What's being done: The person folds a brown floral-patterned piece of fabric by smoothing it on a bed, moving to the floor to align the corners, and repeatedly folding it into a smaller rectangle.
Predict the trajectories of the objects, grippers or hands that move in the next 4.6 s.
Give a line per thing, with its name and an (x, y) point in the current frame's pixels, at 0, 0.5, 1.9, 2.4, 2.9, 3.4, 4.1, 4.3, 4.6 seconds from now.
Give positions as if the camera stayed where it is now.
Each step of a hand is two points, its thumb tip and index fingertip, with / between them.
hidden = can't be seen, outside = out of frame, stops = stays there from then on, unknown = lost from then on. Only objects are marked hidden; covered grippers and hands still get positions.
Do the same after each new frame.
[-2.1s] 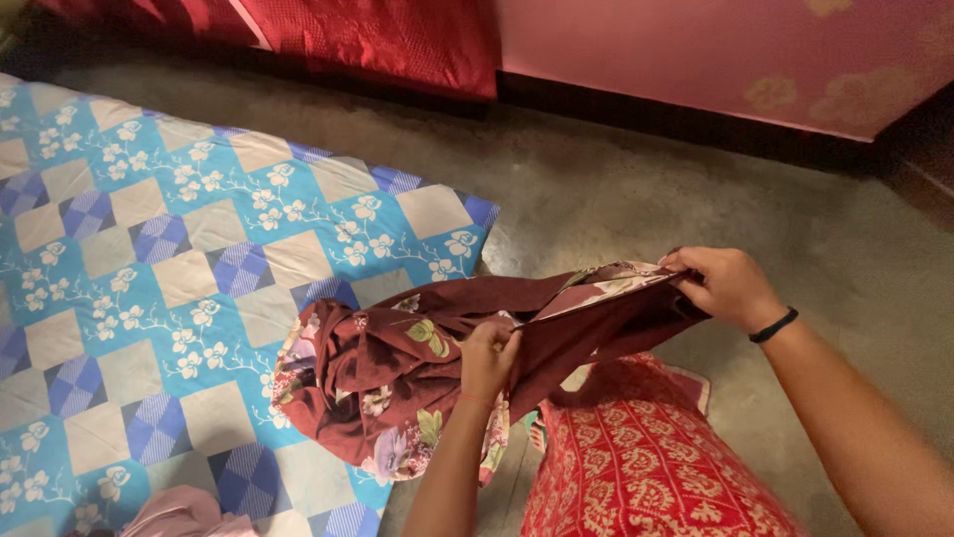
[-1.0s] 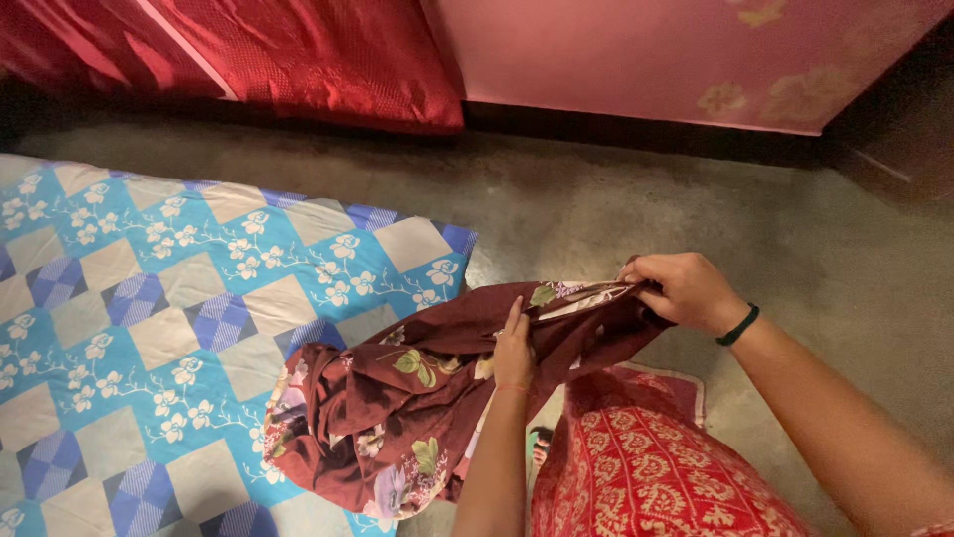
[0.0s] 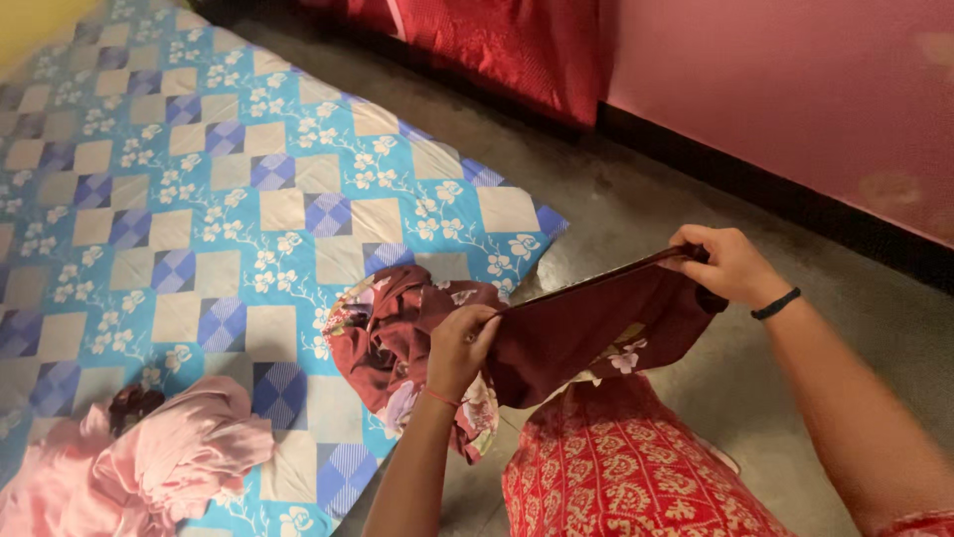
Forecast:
brown floral fabric: (522, 346) (503, 350) (454, 343) (474, 349) (463, 355) (467, 346) stops
left hand: (496, 320)/(491, 316) (468, 338)/(471, 329) (526, 369)/(496, 347) (523, 422)/(519, 406) (499, 402)/(498, 389) (485, 385)/(486, 371) (492, 374)/(489, 357) (497, 376)/(491, 355) (487, 371)/(475, 349)
right hand: (679, 265)/(677, 257) (672, 260)/(677, 250) (568, 309)/(562, 288) (576, 281)/(577, 267) (573, 288)/(568, 270) (580, 302)/(570, 283) (580, 295)/(569, 275) (570, 298)/(561, 275) (565, 307)/(558, 287)

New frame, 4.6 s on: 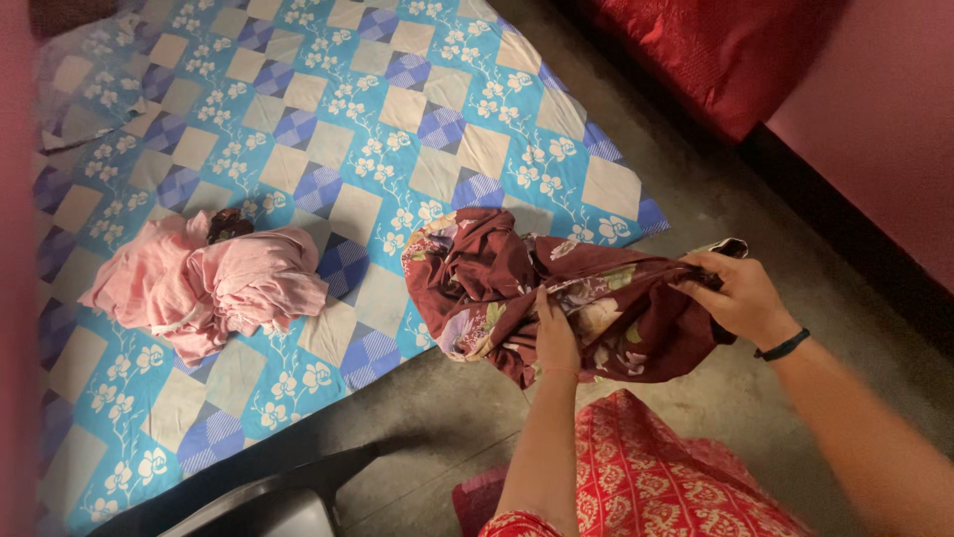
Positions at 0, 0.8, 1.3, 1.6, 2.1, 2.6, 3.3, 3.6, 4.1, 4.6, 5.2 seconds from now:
brown floral fabric: (559, 295) (582, 299) (581, 286) (576, 276) (552, 265) (542, 262) (543, 258) (554, 269) (555, 271) (545, 265) (542, 264)
left hand: (557, 322)/(552, 297) (522, 346)/(518, 340) (516, 305)/(511, 278) (520, 268)/(529, 260) (578, 282)/(588, 275) (576, 277)/(587, 268) (578, 295)/(589, 299) (552, 273)/(556, 269) (545, 269)/(539, 266) (569, 280)/(580, 268) (582, 291)/(592, 286)
right hand: (680, 285)/(680, 263) (709, 250)/(706, 236) (715, 248)/(713, 234) (732, 254)/(728, 232) (740, 289)/(738, 269) (736, 292)/(734, 269) (752, 295)/(747, 270) (751, 291)/(746, 268) (770, 296)/(767, 270) (737, 302)/(733, 278) (726, 310)/(724, 287)

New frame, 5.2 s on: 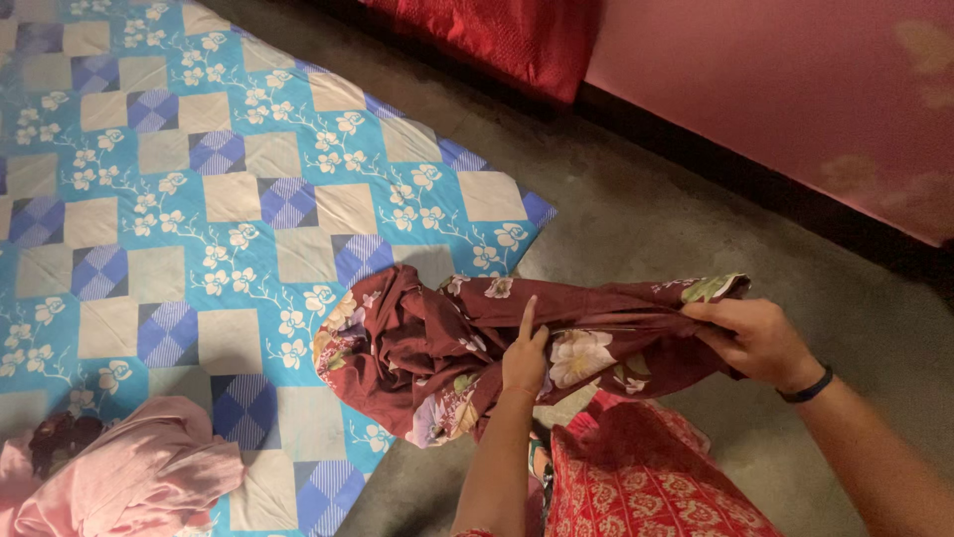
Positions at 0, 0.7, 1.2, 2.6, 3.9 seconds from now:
brown floral fabric: (492, 340) (515, 345) (559, 358) (556, 406) (831, 281)
left hand: (538, 342)/(545, 333) (480, 372)/(478, 364) (429, 344)/(430, 330) (565, 404)/(567, 384) (660, 377)/(672, 352)
right hand: (694, 333)/(683, 311) (694, 283)/(685, 265) (681, 233)/(673, 214) (629, 330)/(612, 306) (922, 109)/(924, 83)

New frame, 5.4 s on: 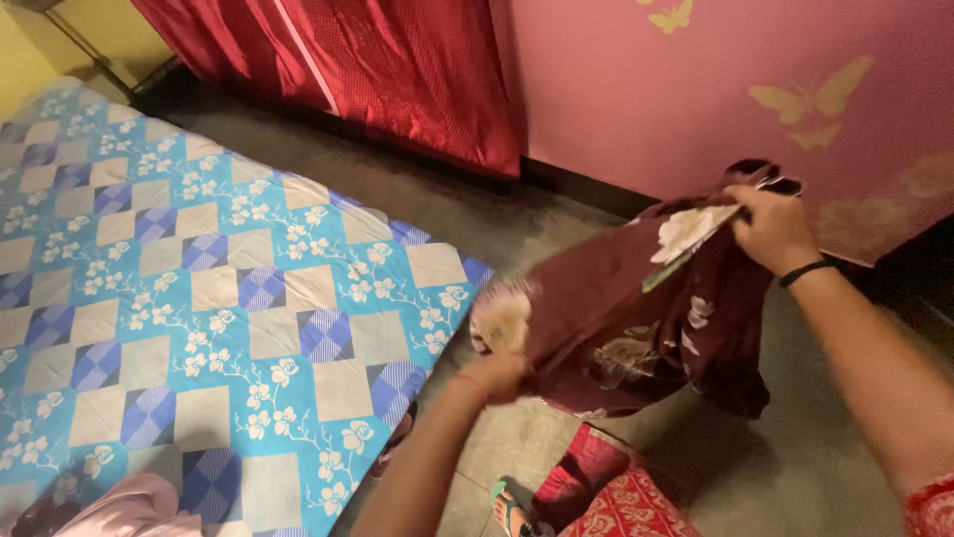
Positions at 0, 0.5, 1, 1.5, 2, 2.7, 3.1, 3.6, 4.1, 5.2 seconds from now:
brown floral fabric: (634, 306) (704, 315) (706, 284) (704, 290) (703, 299) (654, 247) (646, 241) (717, 225) (660, 285) (342, 357)
left hand: (514, 370)/(511, 362) (609, 397)/(599, 387) (663, 359)/(631, 311) (603, 335)/(614, 319) (605, 321)/(610, 296) (501, 113)/(503, 114) (480, 205)/(483, 192) (503, 199)/(507, 188) (486, 252)/(493, 241) (125, 414)/(120, 401)
right hand: (737, 216)/(734, 193) (815, 232)/(810, 210) (847, 200)/(853, 179) (836, 209)/(832, 185) (803, 214)/(797, 184) (835, 148)/(825, 128) (763, 188)/(758, 178) (861, 119)/(853, 104) (767, 188)/(757, 167) (293, 202)/(294, 167)

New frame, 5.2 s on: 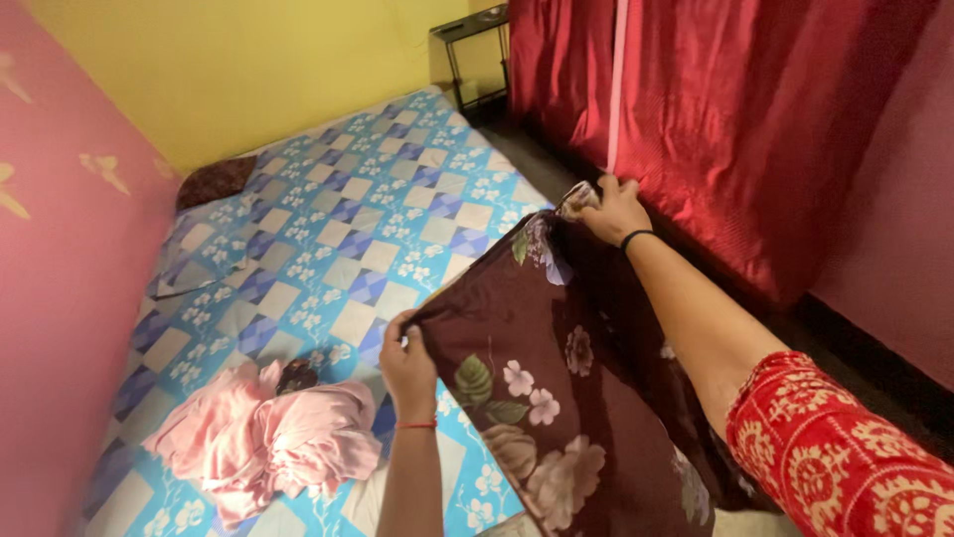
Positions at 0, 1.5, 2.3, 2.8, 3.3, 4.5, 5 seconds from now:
brown floral fabric: (566, 373) (526, 391) (619, 422) (787, 477) outside outside (708, 432)
left hand: (413, 326)/(413, 314) (501, 420)/(504, 416) (526, 419)/(527, 401) (590, 460)/(590, 439) (572, 417)/(566, 414) (501, 505)/(499, 491) (456, 403)/(464, 406)
right hand: (586, 214)/(603, 184) (519, 428)/(507, 409) (752, 384)/(746, 365) outside outside outside (930, 347)/(881, 330)

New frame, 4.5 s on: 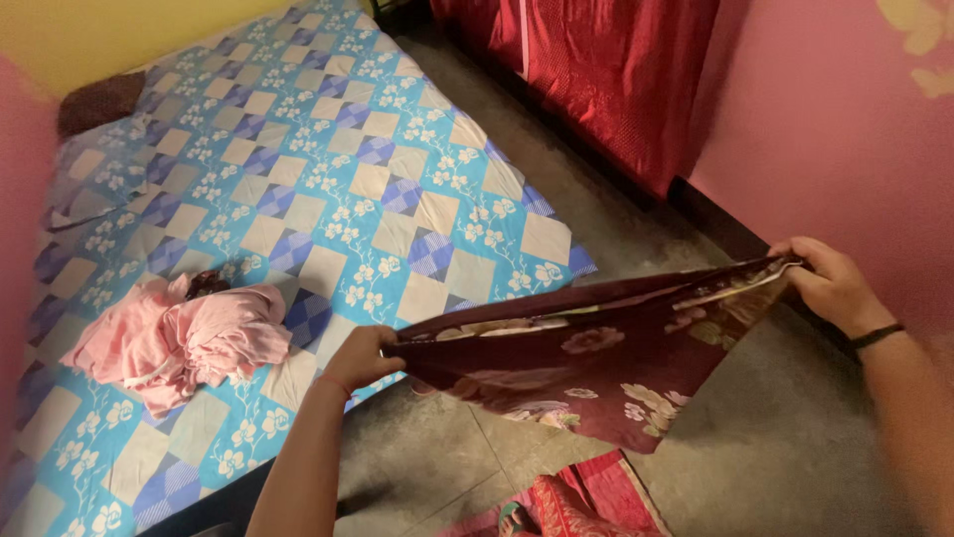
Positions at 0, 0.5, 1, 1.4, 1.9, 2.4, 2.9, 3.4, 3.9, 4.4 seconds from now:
brown floral fabric: (596, 351) (553, 274) (596, 448) (613, 394) (696, 368) (691, 373) (708, 334) (620, 344) (522, 296) (444, 219)
left hand: (397, 363)/(396, 354) (356, 291)/(369, 299) (421, 420)/(425, 421) (500, 435)/(509, 431) (537, 402)/(544, 407) (452, 334)/(463, 328) (475, 347)/(524, 348) (446, 348)/(437, 338) (349, 280)/(351, 271) (280, 175)/(285, 183)
right hand: (786, 269)/(770, 259) (683, 167)/(658, 164) (632, 349)/(624, 355) (658, 362)/(656, 373) (823, 295)/(796, 270) (886, 279)/(861, 261) (857, 241)/(827, 224) (740, 222)/(726, 227) (633, 174)/(629, 178) (595, 129)/(573, 130)

